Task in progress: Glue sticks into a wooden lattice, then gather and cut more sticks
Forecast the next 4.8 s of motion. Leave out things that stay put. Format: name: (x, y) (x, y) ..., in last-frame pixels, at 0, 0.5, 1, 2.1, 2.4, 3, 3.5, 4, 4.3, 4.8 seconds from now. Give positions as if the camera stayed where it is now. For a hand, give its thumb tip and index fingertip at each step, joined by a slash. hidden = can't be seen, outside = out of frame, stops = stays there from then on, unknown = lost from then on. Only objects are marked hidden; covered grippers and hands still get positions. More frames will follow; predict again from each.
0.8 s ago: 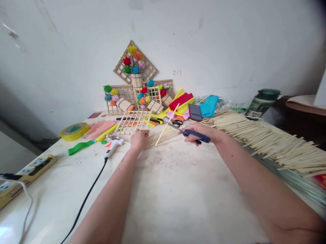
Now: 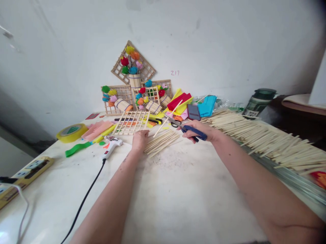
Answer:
blue-handled scissors: (186, 129) (185, 130) (183, 131) (191, 121) (192, 121) (192, 121) (180, 132) (174, 138) stops
wooden stick: (168, 119) (167, 120) (165, 123) hidden hidden hidden (163, 121) (161, 124) stops
left hand: (147, 134)/(149, 132) (148, 135)/(150, 131) (148, 135)/(151, 132) (169, 130)/(167, 130) (171, 130)/(169, 133) (170, 129)/(170, 128) (159, 121)/(158, 120) (158, 128)/(159, 130) stops
right hand: (184, 136)/(179, 133) (181, 138)/(176, 132) (180, 138)/(176, 133) (186, 128)/(183, 123) (186, 128)/(183, 123) (186, 127)/(183, 123) (177, 138)/(172, 133) (168, 144)/(168, 140) (168, 143)/(167, 140) (168, 138)/(170, 142)

